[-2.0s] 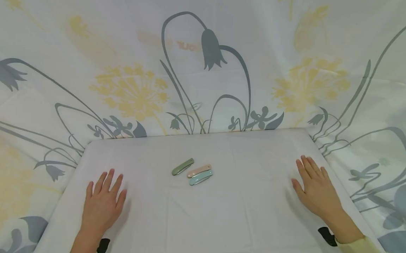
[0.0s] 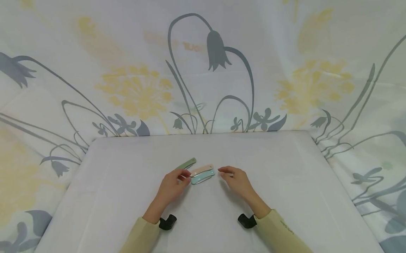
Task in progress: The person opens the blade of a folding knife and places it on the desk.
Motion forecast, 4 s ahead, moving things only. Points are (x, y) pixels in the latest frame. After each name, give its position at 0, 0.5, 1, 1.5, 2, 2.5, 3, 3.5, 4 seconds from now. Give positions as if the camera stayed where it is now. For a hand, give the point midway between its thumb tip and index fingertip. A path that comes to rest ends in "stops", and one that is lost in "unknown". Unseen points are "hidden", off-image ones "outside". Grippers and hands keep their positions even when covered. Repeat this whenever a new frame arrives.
left hand: (192, 176) (193, 180) (195, 180) (195, 181) (195, 183) (195, 181) (198, 179) (204, 184) (206, 183)
right hand: (222, 171) (217, 174) (216, 174) (216, 174) (215, 177) (215, 178) (215, 174) (214, 172) (210, 179)

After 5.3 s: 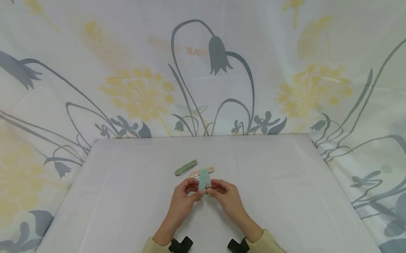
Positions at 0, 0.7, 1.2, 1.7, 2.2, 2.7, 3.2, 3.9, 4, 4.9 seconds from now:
light blue folding knife: (203, 180) (201, 178) (200, 184) (204, 195) stops
left hand: (204, 187) (200, 184) (195, 187) (197, 194) (196, 196) (194, 196) (195, 193) (195, 192) (194, 191) (192, 172)
right hand: (209, 185) (213, 183) (218, 185) (221, 189) (225, 192) (229, 190) (231, 190) (231, 190) (231, 190) (220, 174)

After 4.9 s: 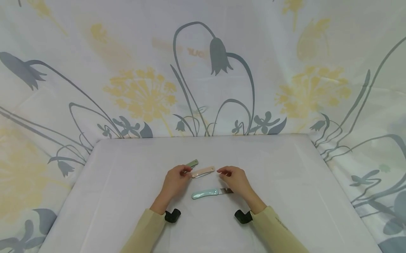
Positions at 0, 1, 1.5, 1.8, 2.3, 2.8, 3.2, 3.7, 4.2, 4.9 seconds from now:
left hand: (193, 172) (197, 173) (197, 173) (197, 173) (196, 171) (197, 175) (203, 180) (205, 179) (206, 180) (201, 180)
right hand: (221, 173) (215, 167) (215, 168) (216, 169) (216, 170) (218, 166) (217, 166) (211, 171) (210, 176) (211, 176)

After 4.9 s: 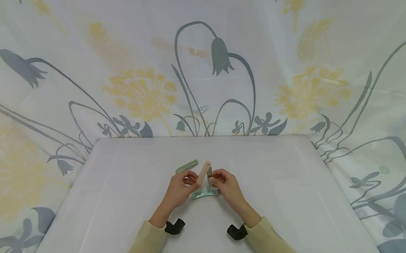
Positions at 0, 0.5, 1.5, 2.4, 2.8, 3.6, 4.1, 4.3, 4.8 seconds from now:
pink folding knife: (204, 173) (203, 171) (201, 174) (203, 186) stops
left hand: (201, 180) (203, 179) (198, 178) (196, 186) (196, 185) (197, 185) (197, 186) (197, 186) (193, 183)
right hand: (211, 177) (212, 176) (221, 174) (225, 181) (228, 181) (233, 179) stops

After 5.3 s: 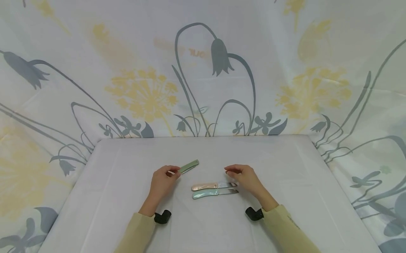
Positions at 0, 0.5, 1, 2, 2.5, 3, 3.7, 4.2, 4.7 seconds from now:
olive green folding knife: (188, 167) (188, 167) (188, 166) (189, 167) (195, 167) (201, 173) (204, 175) (205, 170) (205, 170)
left hand: (182, 171) (180, 167) (181, 169) (182, 170) (188, 171) (195, 175) (200, 180) stops
right hand: (227, 171) (212, 167) (202, 162) (201, 162) (207, 161) (213, 168) (215, 170) (206, 176) (207, 176)

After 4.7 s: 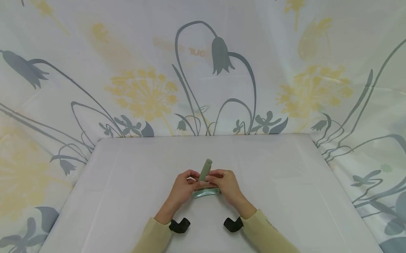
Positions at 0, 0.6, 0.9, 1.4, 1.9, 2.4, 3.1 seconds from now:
olive green folding knife: (206, 169) (203, 167) (203, 166) (198, 166) (197, 167) (199, 172) (202, 180)
left hand: (204, 180) (203, 178) (202, 177) (197, 177) (192, 172) (190, 173) (192, 179)
right hand: (208, 175) (208, 174) (208, 174) (213, 171) (217, 172) (221, 177) (225, 181)

